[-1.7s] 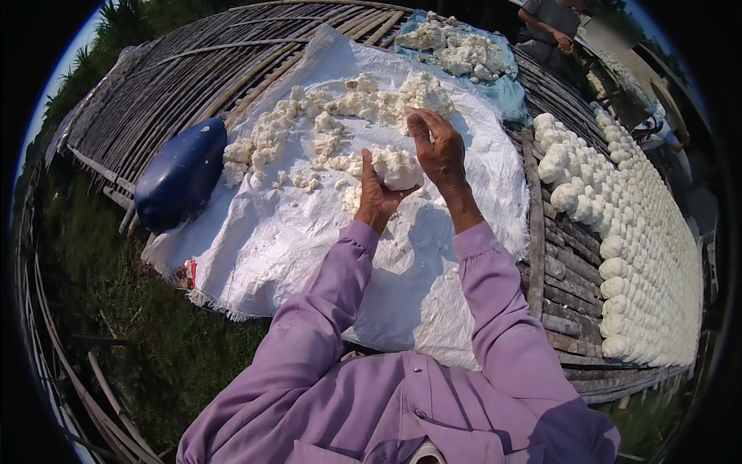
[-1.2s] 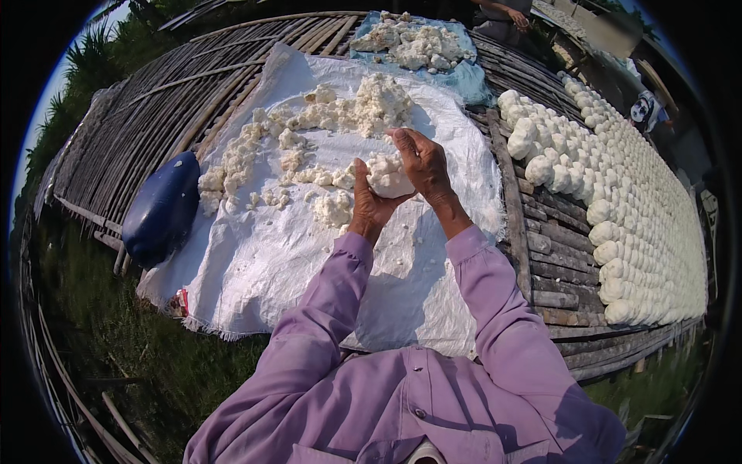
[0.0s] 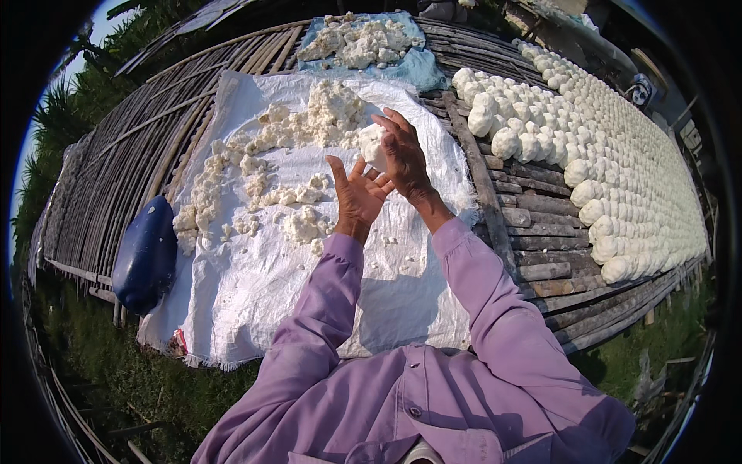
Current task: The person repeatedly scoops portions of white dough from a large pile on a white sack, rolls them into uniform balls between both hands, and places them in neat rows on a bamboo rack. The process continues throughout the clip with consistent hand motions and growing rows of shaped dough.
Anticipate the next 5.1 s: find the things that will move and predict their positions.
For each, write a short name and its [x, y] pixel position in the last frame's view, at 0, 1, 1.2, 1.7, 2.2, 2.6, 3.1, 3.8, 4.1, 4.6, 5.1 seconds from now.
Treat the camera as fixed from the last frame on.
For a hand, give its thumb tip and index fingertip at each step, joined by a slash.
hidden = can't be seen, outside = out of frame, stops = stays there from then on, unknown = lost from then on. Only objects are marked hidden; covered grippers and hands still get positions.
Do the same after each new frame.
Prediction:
white dough ball: [374, 147] [433, 143] [419, 159] [427, 146] [454, 146] [490, 133] stops
white dough ball: hidden hidden hidden hidden hidden hidden hidden hidden [337, 144] [322, 170] [298, 169]
left hand: [326, 155]/[368, 151] [376, 148]/[418, 146] [379, 144]/[413, 139] [387, 131]/[416, 132] [424, 131]/[447, 143] [422, 145]/[422, 150] [313, 233]/[304, 221] [327, 305]/[320, 283] [328, 305]/[322, 283] [327, 303]/[321, 281] [254, 168]/[285, 164]
right hand: [387, 133]/[376, 128] [431, 129]/[417, 128] [439, 119]/[425, 118] [440, 116]/[434, 111] [447, 150]/[462, 124] [479, 132]/[495, 119] [417, 130]/[420, 121] [322, 110]/[336, 103] [317, 141]/[331, 132] [311, 180]/[314, 163] [302, 136]/[305, 139]

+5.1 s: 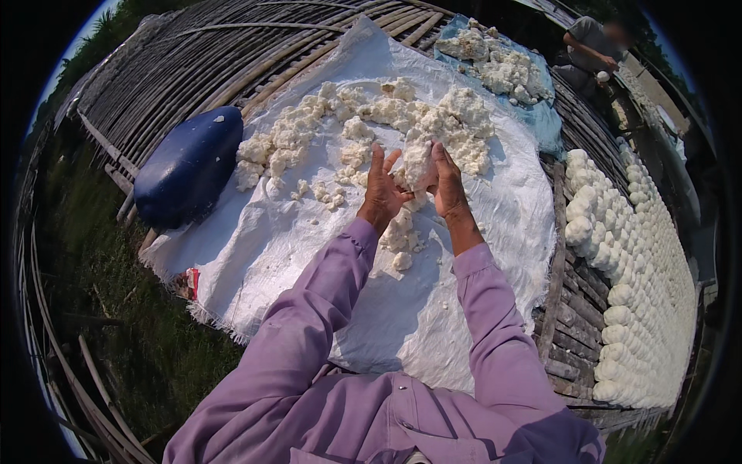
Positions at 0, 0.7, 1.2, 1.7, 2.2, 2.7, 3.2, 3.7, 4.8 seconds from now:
white dough ball: [416, 168] [410, 207] [428, 247] [471, 271] [519, 279] [563, 301] [603, 316] [628, 318] [626, 272]
left hand: [379, 144]/[402, 153] [376, 163]/[404, 163] [378, 177]/[414, 178] [403, 195]/[444, 200] [438, 204]/[472, 206] [481, 221]/[505, 225] [531, 237]/[548, 245] [565, 244]/[573, 251] [582, 214]/[589, 227]
right hand: [442, 140]/[432, 139] [425, 152]/[425, 144] [438, 187]/[435, 169] [458, 210]/[452, 194] [503, 222]/[494, 202] [550, 249]/[534, 226] [587, 276]/[579, 247] [617, 286]/[599, 256] [626, 257]/[615, 238]

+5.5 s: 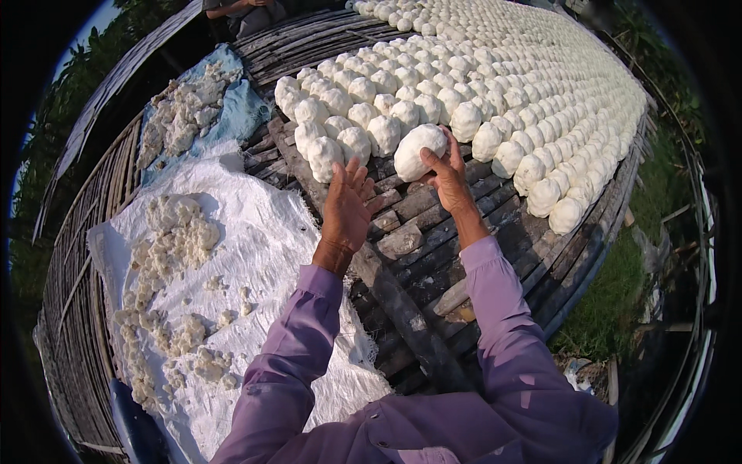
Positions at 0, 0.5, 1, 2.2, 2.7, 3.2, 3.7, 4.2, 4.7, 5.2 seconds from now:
white dough ball: [420, 152] [446, 125] stops
brown-flecked dough ball: hidden hidden hidden [166, 233] [181, 296] [200, 310] [226, 294] [188, 352] [188, 364] [193, 371]
left hand: [330, 167]/[359, 164] [250, 291]/[256, 269] [263, 378]/[245, 361] [278, 426]/[269, 409] [272, 424]/[260, 405] [268, 416]/[256, 398] [193, 395]/[195, 366] [161, 359]/[176, 329] [163, 381]/[174, 350] [167, 381]/[178, 351]
right hand: [424, 150]/[438, 128] [442, 132]/[452, 109] [221, 284]/[224, 271] [149, 219]/[163, 205] [156, 288]/[168, 268] [199, 324]/[191, 297] [197, 295]/[217, 262] [154, 340]/[162, 325] [154, 331]/[165, 323] [149, 312]/[167, 315]

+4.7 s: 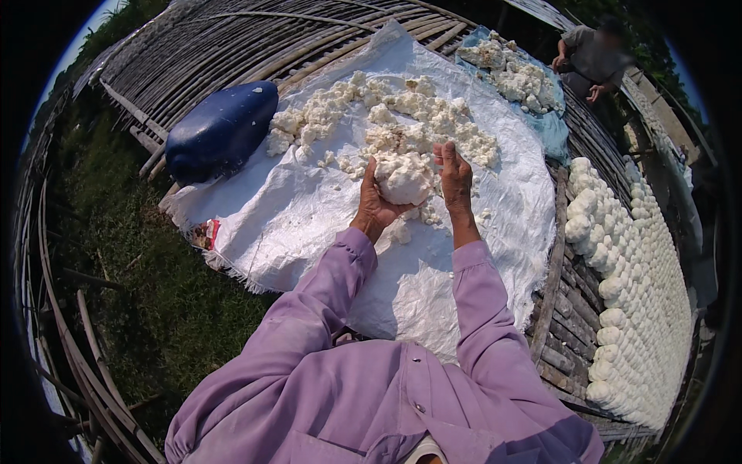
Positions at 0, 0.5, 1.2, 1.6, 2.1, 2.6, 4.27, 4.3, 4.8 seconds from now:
brown-flecked dough ball: [405, 181] [408, 190] [414, 181] [417, 190] [454, 204] [505, 230] [603, 280] [603, 281] [608, 286]
left hand: [370, 156]/[401, 159] [378, 161]/[417, 167] [390, 150]/[421, 157] [392, 152]/[432, 163] [437, 174]/[463, 184] [484, 197]/[498, 207] [578, 238]/[578, 258] [579, 239]/[578, 261] [577, 251]/[571, 256]
right hand: [449, 143]/[435, 146] [464, 135]/[443, 147] [443, 138]/[434, 131] [424, 160]/[422, 158] [479, 166]/[475, 163] [541, 203]/[529, 190] [601, 267]/[598, 257] [598, 269]/[599, 260] [601, 282]/[609, 289]

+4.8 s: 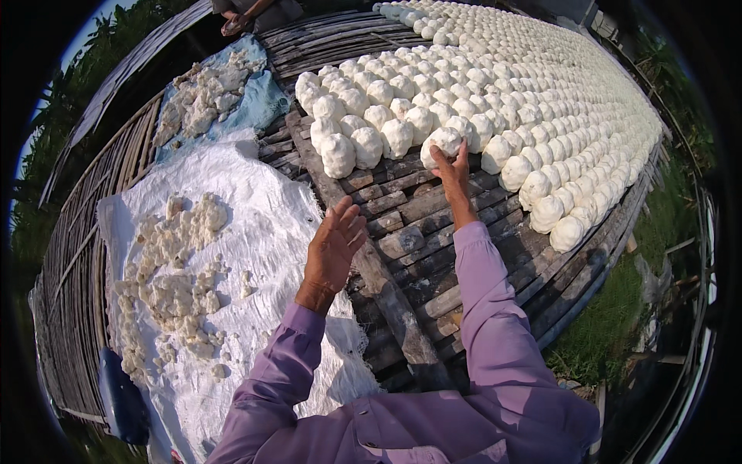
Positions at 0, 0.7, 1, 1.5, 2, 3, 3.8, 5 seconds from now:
white dough ball: hidden hidden [168, 298] [174, 303] [155, 350] [175, 370] [163, 384] [174, 346]
left hand: [324, 208]/[348, 200] [256, 357]/[242, 340] [264, 392]/[247, 376] [259, 396]/[247, 378] [145, 349]/[155, 324] [162, 363]/[175, 342] [165, 346]/[177, 325] [171, 323]/[207, 286]
right hand: [434, 151]/[458, 138] [242, 295]/[244, 282] [172, 313]/[165, 280] [177, 314]/[174, 297] [141, 349]/[142, 322] [199, 342]/[198, 331] [147, 360]/[146, 342] [186, 286]/[192, 282]

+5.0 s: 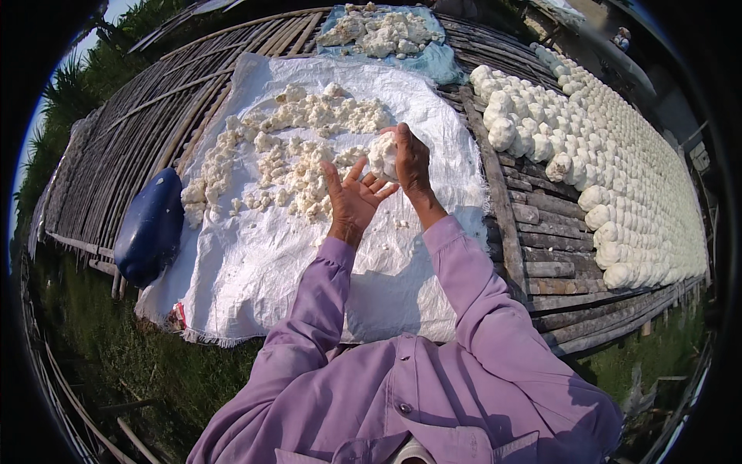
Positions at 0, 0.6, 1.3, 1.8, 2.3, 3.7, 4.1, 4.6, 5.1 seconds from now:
white dough ball: [385, 157] [472, 167] [506, 170] [549, 169] [583, 193] [559, 182] stops
white dough lump: hidden hidden hidden hidden hidden [319, 190] [327, 163] [305, 159] [354, 164]
left hand: [327, 159]/[371, 155] [403, 152]/[444, 157] [458, 139]/[483, 151] [508, 147]/[523, 162] [480, 169]/[479, 170] [276, 222]/[278, 210] [278, 179]/[295, 176] [265, 147]/[306, 138] [257, 164]/[288, 159]
right hand: [384, 135]/[374, 140] [476, 151]/[465, 138] [523, 143]/[515, 135] [521, 180]/[538, 161] [574, 192]/[592, 199] [297, 200]/[303, 178] [302, 140]/[320, 139] [290, 133]/[301, 132] [335, 156]/[352, 150]

